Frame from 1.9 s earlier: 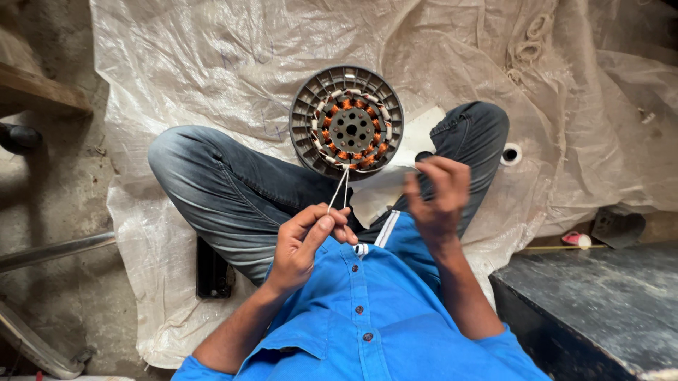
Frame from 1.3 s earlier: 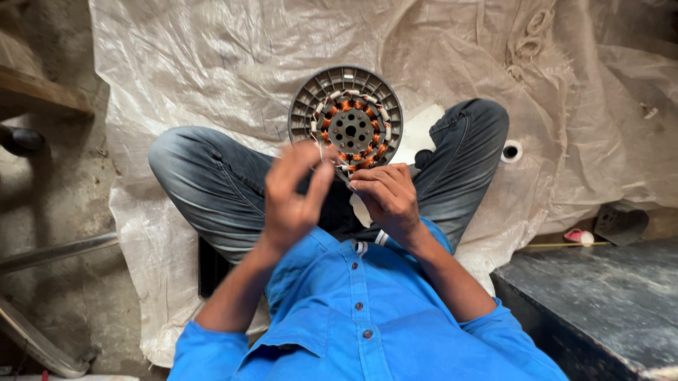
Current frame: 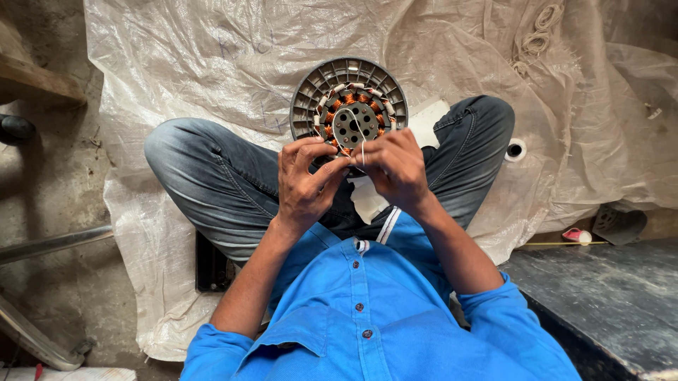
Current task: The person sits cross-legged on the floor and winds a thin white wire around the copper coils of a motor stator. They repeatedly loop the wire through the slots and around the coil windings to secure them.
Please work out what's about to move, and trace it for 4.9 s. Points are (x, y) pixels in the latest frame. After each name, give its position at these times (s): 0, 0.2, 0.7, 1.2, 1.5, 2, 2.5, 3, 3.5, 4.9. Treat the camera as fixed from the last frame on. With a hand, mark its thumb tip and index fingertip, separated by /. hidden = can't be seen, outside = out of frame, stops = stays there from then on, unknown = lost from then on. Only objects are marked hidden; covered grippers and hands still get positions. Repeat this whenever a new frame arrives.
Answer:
thin white wire: (351, 115) (349, 115) (353, 117) (372, 109) (373, 111) (377, 114) (377, 114) (378, 115) (363, 188) (354, 191)
right hand: (357, 162)/(361, 161) (352, 153)/(355, 153) (355, 155)/(365, 153) (349, 149)/(359, 144) (352, 152)/(362, 145) (366, 181)/(377, 175) (367, 186)/(382, 173) (364, 173)/(366, 166) (389, 216)/(396, 210) (389, 210)/(384, 221)

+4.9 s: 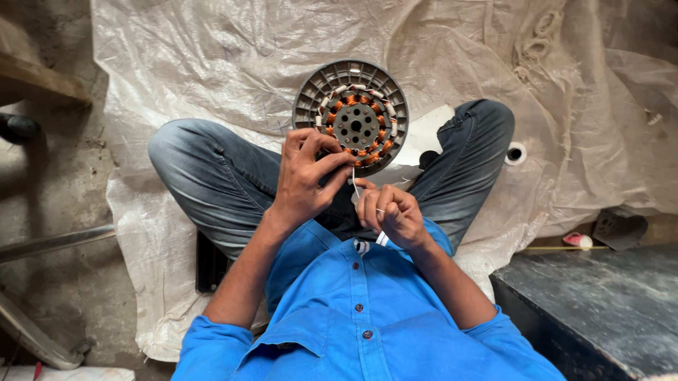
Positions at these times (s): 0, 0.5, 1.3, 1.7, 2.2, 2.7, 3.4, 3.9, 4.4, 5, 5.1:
thin white wire: (356, 188) (362, 187) (361, 189) (364, 191) (385, 211) (419, 204) (360, 204) (362, 205) (371, 210) (359, 214) (350, 211)
left hand: (351, 171)/(351, 160) (356, 175)/(354, 163) (356, 176)/(354, 163) (355, 176)/(352, 162) (379, 234)/(372, 227) (375, 218)/(368, 215) (359, 205)/(354, 180) (362, 212)/(363, 203) (361, 215)/(364, 214) (347, 199)/(351, 199) (349, 199)/(350, 198)
right hand: (390, 207)/(385, 218) (419, 196)/(402, 210) (415, 219)/(401, 223) (397, 227)/(395, 237) (406, 227)/(420, 224) (516, 182)/(516, 174) (396, 190)/(390, 180) (378, 205)/(380, 197) (388, 213)/(391, 207) (391, 162)/(399, 158) (384, 154)/(391, 151)

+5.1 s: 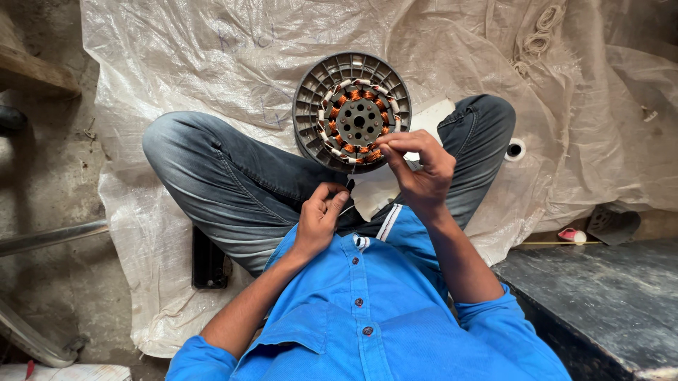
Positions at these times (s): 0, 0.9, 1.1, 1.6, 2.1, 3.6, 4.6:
thin white wire: (347, 206) (322, 180) (347, 169) (354, 162) (356, 162) (351, 202) (341, 183)
left hand: (346, 194)/(347, 193) (308, 181)/(290, 163) (320, 184)/(327, 176) (352, 177)/(354, 169) (351, 176)/(355, 165) (372, 255)/(375, 250) (323, 205)/(337, 201)
right hand: (382, 149)/(390, 145) (361, 138)/(363, 131) (359, 139)/(360, 130) (358, 140)/(360, 129) (355, 138)/(359, 128) (384, 225)/(378, 214) (427, 222)/(416, 219)

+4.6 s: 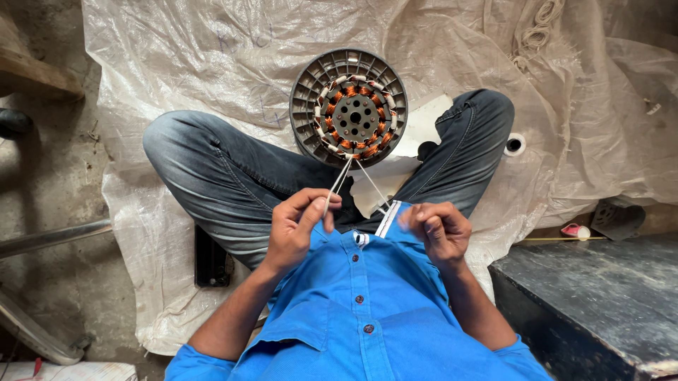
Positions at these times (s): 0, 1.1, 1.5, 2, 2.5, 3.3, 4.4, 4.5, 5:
thin white wire: (341, 182) (356, 153) (359, 112) (356, 100) (357, 99) (402, 200) (361, 201) (365, 203) (355, 179)
left hand: (323, 203)/(337, 200) (337, 103)/(329, 80) (347, 163)/(348, 152) (347, 165)/(349, 155) (343, 169)/(349, 155) (344, 166)/(349, 155) (359, 186)/(357, 176) (362, 186)/(358, 176) (349, 167)/(347, 156)
right hand: (427, 220)/(416, 217) (355, 172)/(360, 166) (355, 174)/(361, 169) (356, 142)/(362, 136) (351, 145)/(358, 141) (486, 273)/(501, 262) (356, 216)/(352, 214) (362, 222)/(357, 217) (374, 210)/(366, 220)

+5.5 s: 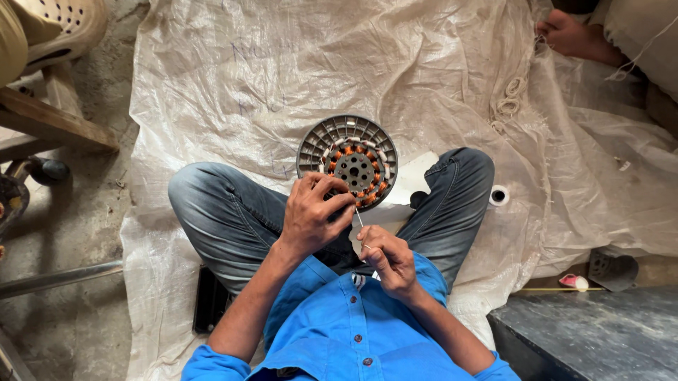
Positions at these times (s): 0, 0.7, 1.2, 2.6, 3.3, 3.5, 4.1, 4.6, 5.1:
thin white wire: (361, 223) (354, 220) (352, 227) (343, 221) (348, 233) (350, 236) (343, 229) (336, 211) (345, 203)
left hand: (352, 209)/(352, 201) (343, 201)/(342, 190) (376, 274)/(385, 263) (360, 252)/(360, 241) (337, 234)/(341, 238) (333, 230)/(341, 230) (330, 226)/(333, 224) (335, 230)/(336, 226) (344, 210)/(341, 197)
right hand: (371, 252)/(365, 259) (363, 266)/(359, 263) (403, 268)/(403, 266) (372, 239)/(361, 230) (374, 241)/(380, 234) (379, 212)/(383, 208) (369, 184)/(375, 183) (369, 179)/(370, 176) (359, 176)/(361, 172)

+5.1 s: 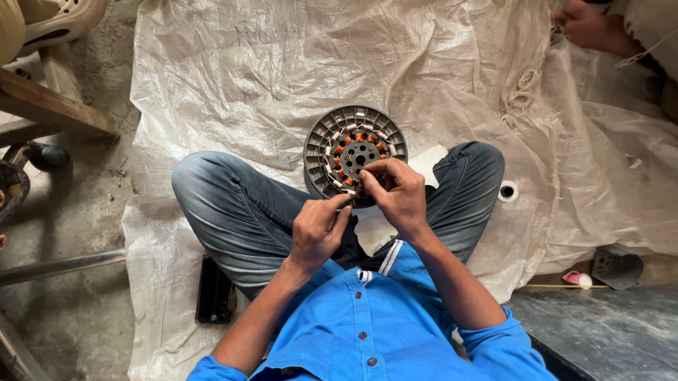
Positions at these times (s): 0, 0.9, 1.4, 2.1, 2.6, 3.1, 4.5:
thin white wire: (351, 201) (351, 230) (369, 221) (346, 216) (345, 214) (354, 201) (369, 148)
left hand: (350, 208)/(348, 195) (355, 252)/(358, 238) (368, 285)/(375, 276) (342, 244)/(353, 254) (337, 220)/(360, 238) (343, 201)/(360, 223) (351, 202)/(353, 192)
right hand: (366, 174)/(367, 170) (347, 288)/(326, 272) (376, 240)/(359, 223) (423, 234)/(424, 229) (381, 223)/(380, 215) (362, 217)/(365, 212) (358, 189)/(365, 186)

